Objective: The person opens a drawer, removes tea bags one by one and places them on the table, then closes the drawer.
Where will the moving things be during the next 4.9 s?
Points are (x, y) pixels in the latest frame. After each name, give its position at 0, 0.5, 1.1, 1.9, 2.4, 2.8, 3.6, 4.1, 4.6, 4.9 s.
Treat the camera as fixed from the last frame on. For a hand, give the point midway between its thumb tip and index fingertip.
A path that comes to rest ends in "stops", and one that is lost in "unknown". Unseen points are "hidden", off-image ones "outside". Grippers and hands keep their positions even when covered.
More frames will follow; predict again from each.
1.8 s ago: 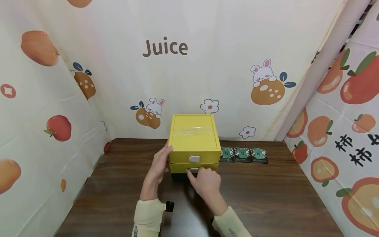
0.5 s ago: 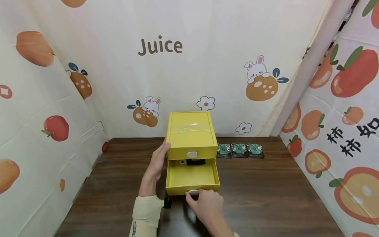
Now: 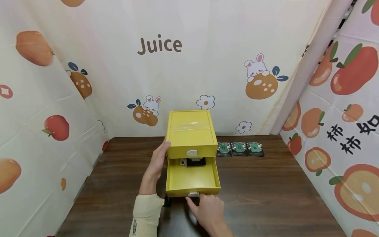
white and black tea bag: (194, 162) (194, 162) (188, 162) (187, 168) (191, 170) (213, 166) (230, 154) (225, 163) stops
right hand: (194, 207) (193, 185) (191, 166) (189, 168) (191, 174) (213, 167) (231, 157) (225, 164) (221, 170) (222, 170)

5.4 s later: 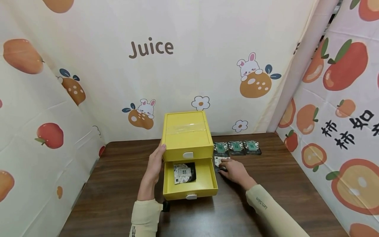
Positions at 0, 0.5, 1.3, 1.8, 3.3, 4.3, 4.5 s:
white and black tea bag: (185, 173) (185, 173) (185, 173) (182, 175) (216, 162) (236, 157) (236, 159)
right hand: (220, 170) (223, 161) (193, 181) (185, 184) (219, 163) (240, 158) (239, 161)

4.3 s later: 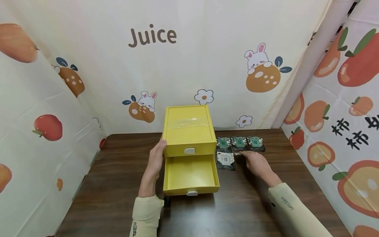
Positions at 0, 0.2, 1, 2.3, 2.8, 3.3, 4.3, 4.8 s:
yellow drawer: (191, 177) (191, 177) (191, 177) (191, 177) (191, 177) (191, 177) (190, 169) (190, 163)
right hand: (244, 155) (243, 158) (239, 164) (238, 161) (212, 198) (193, 208) (191, 187) (190, 175)

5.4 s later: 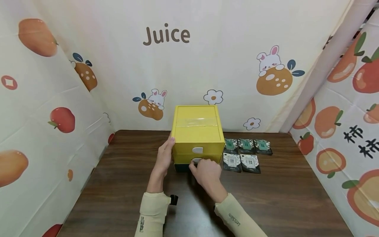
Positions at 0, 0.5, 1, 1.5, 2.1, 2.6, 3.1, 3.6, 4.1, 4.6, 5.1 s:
dark blue drawer: (184, 169) (184, 169) (195, 168) (196, 170) (197, 178) (198, 182) stops
right hand: (197, 169) (196, 179) (197, 179) (197, 183) (197, 200) (198, 210) (198, 214) (196, 204) (199, 173) (199, 173) (196, 177)

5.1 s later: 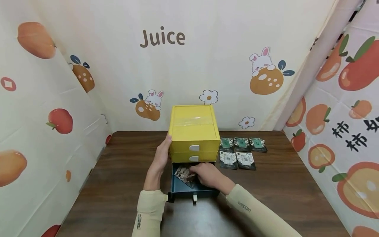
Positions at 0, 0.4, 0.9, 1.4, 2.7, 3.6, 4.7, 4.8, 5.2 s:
brown and black tea bag: (189, 175) (195, 179) (195, 180) (199, 180) (225, 174) (228, 176) (232, 175) stops
right hand: (194, 175) (199, 177) (198, 184) (195, 182) (225, 178) (222, 184) (189, 184) stops

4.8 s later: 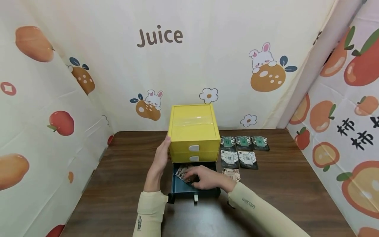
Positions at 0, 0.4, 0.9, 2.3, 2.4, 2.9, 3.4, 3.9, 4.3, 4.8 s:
brown and black tea bag: (186, 175) (186, 177) (184, 174) (188, 172) (188, 172) (212, 181) (239, 180) (247, 175) (251, 177) (251, 177)
right hand: (188, 183) (190, 182) (187, 179) (194, 177) (196, 177) (216, 185) (242, 183) (249, 179) (245, 184) (245, 184)

